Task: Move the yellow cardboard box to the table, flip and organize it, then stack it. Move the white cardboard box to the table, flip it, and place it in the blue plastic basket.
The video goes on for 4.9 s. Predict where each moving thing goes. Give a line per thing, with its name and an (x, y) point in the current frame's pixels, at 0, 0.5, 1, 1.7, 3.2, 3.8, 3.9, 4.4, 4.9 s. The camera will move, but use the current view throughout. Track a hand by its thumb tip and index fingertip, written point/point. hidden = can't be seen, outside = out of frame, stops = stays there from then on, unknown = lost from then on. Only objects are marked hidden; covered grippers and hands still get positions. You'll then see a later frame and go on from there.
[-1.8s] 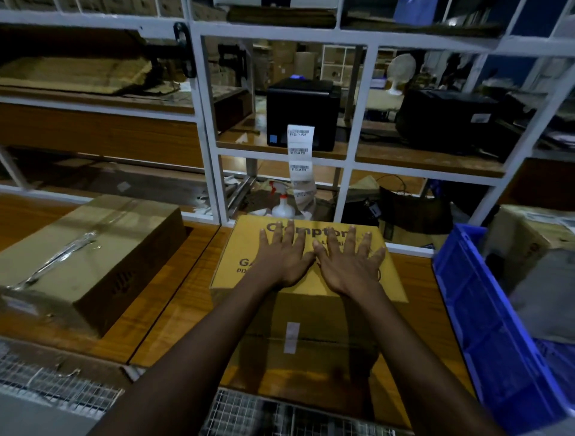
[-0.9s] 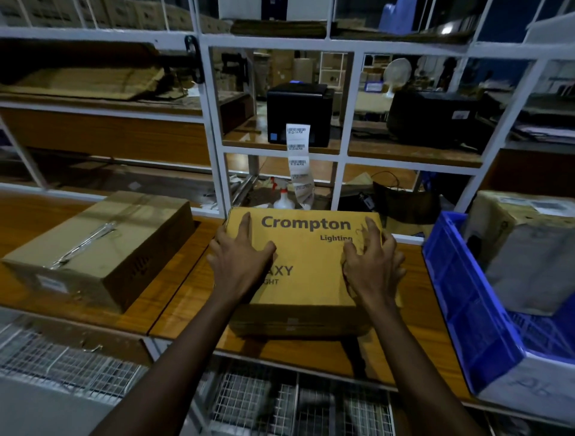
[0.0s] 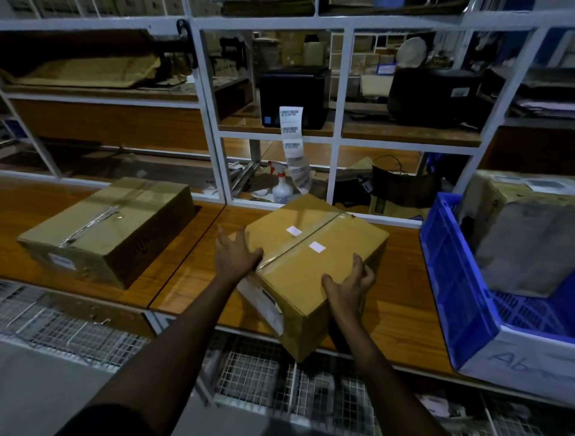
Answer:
yellow Crompton cardboard box: (310, 268) (270, 259) (204, 199) (87, 183) hidden hidden hidden hidden (107, 190)
left hand: (263, 250)/(242, 229) (240, 265)/(198, 258) (139, 189)/(96, 175) outside outside unknown
right hand: (319, 275)/(350, 255) (294, 292)/(315, 254) (210, 233)/(228, 199) (57, 195)/(70, 168) outside outside outside outside (120, 408)/(145, 343)

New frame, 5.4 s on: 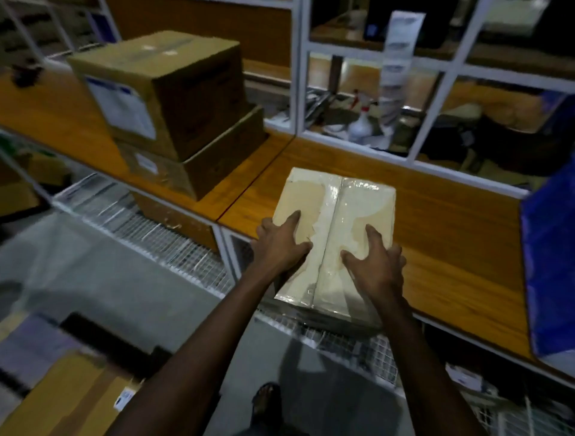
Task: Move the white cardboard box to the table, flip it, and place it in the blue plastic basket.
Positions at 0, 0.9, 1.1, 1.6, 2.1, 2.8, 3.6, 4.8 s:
white worn cardboard box: (332, 247) (343, 194) (345, 192) (352, 190) (356, 190) (342, 181) (349, 148) (358, 158)
left hand: (312, 237)/(296, 206) (349, 185)/(349, 167) (351, 190)/(352, 169) (356, 166)/(357, 153) (357, 159)/(355, 140) (329, 128)/(318, 100) (352, 133)/(350, 112) (357, 108)/(346, 89)
right hand: (344, 245)/(372, 224) (355, 189)/(375, 175) (355, 193)/(374, 178) (370, 172)/(388, 162) (378, 166)/(396, 153) (402, 140)/(432, 130) (375, 136)/(398, 127) (400, 109)/(420, 99)

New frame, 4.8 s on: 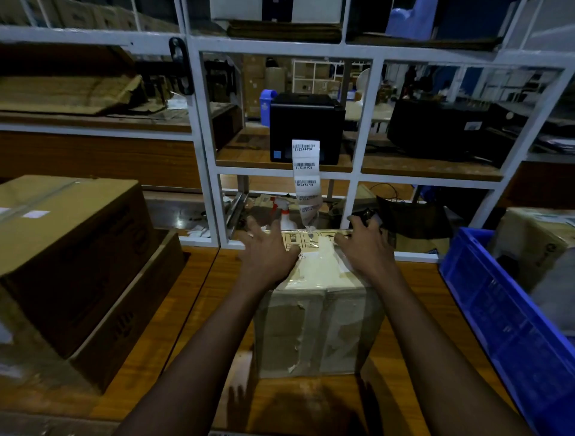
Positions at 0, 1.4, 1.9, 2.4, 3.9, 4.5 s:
white worn cardboard box: (316, 301) (312, 341) (313, 337) (313, 342) (374, 342) (372, 345)
left hand: (296, 244)/(277, 223) (307, 357)/(295, 321) (313, 337)/(300, 308) (306, 299)/(298, 281) (389, 323)/(358, 283) (375, 285)/(344, 282)
right hand: (336, 235)/(348, 220) (312, 371)/(326, 335) (317, 336)/(329, 311) (321, 306)/(332, 282) (405, 324)/(398, 290) (384, 280)/(389, 267)

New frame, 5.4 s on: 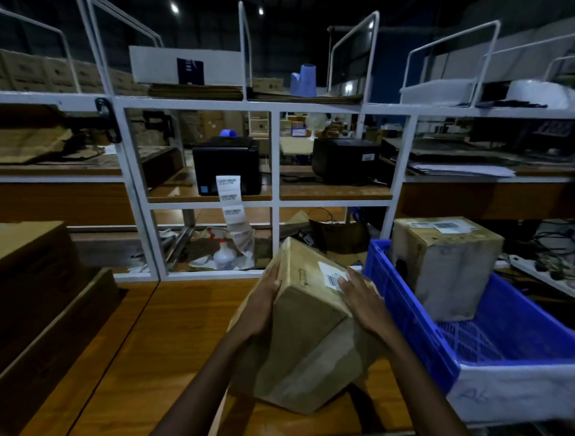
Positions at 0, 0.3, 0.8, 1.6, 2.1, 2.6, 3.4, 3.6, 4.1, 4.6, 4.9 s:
white worn cardboard box: (304, 328) (280, 332) (262, 350) (254, 350) (258, 357) (258, 355) (203, 340) (210, 334) (204, 320) (193, 319) (204, 326)
left hand: (284, 274)/(283, 257) (317, 300)/(313, 272) (281, 327)/(267, 298) (245, 322)/(226, 296) (250, 313)/(216, 281) (246, 314)/(221, 282) (159, 335)/(182, 334) (165, 380)/(189, 367) (164, 309)/(147, 288) (145, 306)/(151, 288) (144, 312)/(135, 293)
right hand: (339, 278)/(345, 269) (339, 303)/(334, 295) (303, 319)/(315, 295) (262, 304)/(272, 293) (262, 307)/(278, 295) (261, 308)/(276, 297) (217, 371)/(251, 316) (221, 368)/(251, 338) (241, 312)/(246, 288) (235, 302)/(236, 290) (220, 298)/(225, 280)

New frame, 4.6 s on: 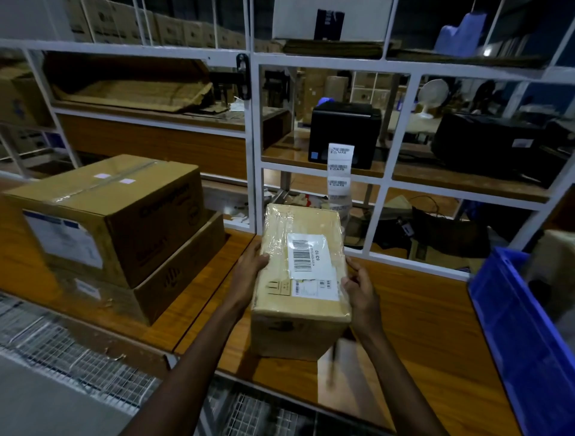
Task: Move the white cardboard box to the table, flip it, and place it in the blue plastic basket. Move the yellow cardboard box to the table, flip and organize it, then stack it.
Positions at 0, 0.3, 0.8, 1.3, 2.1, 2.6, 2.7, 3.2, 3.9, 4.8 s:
white worn cardboard box: (300, 279) (308, 288) (303, 281) (305, 280) outside outside outside outside hidden hidden
left hand: (263, 255)/(267, 240) (263, 260)/(252, 241) (266, 258)/(258, 234) (256, 274)/(255, 244) outside/(549, 227) outside outside outside outside outside
right hand: (344, 275)/(344, 263) (327, 266)/(333, 250) (327, 260)/(333, 254) (326, 311)/(353, 282) outside outside outside outside outside/(328, 383) outside

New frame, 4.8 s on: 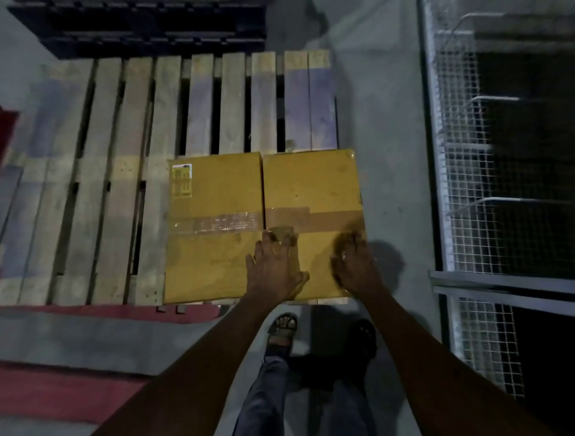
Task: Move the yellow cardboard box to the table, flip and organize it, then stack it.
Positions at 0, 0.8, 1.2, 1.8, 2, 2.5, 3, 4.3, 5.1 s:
yellow box with brown tape and arrow label: (314, 223) (356, 217) (563, 312) hidden hidden hidden hidden hidden hidden
left hand: (303, 270)/(286, 233) (354, 242)/(313, 204) (485, 322)/(422, 213) unknown
right hand: (332, 252)/(352, 239) (367, 238)/(392, 213) (523, 327)/outside unknown

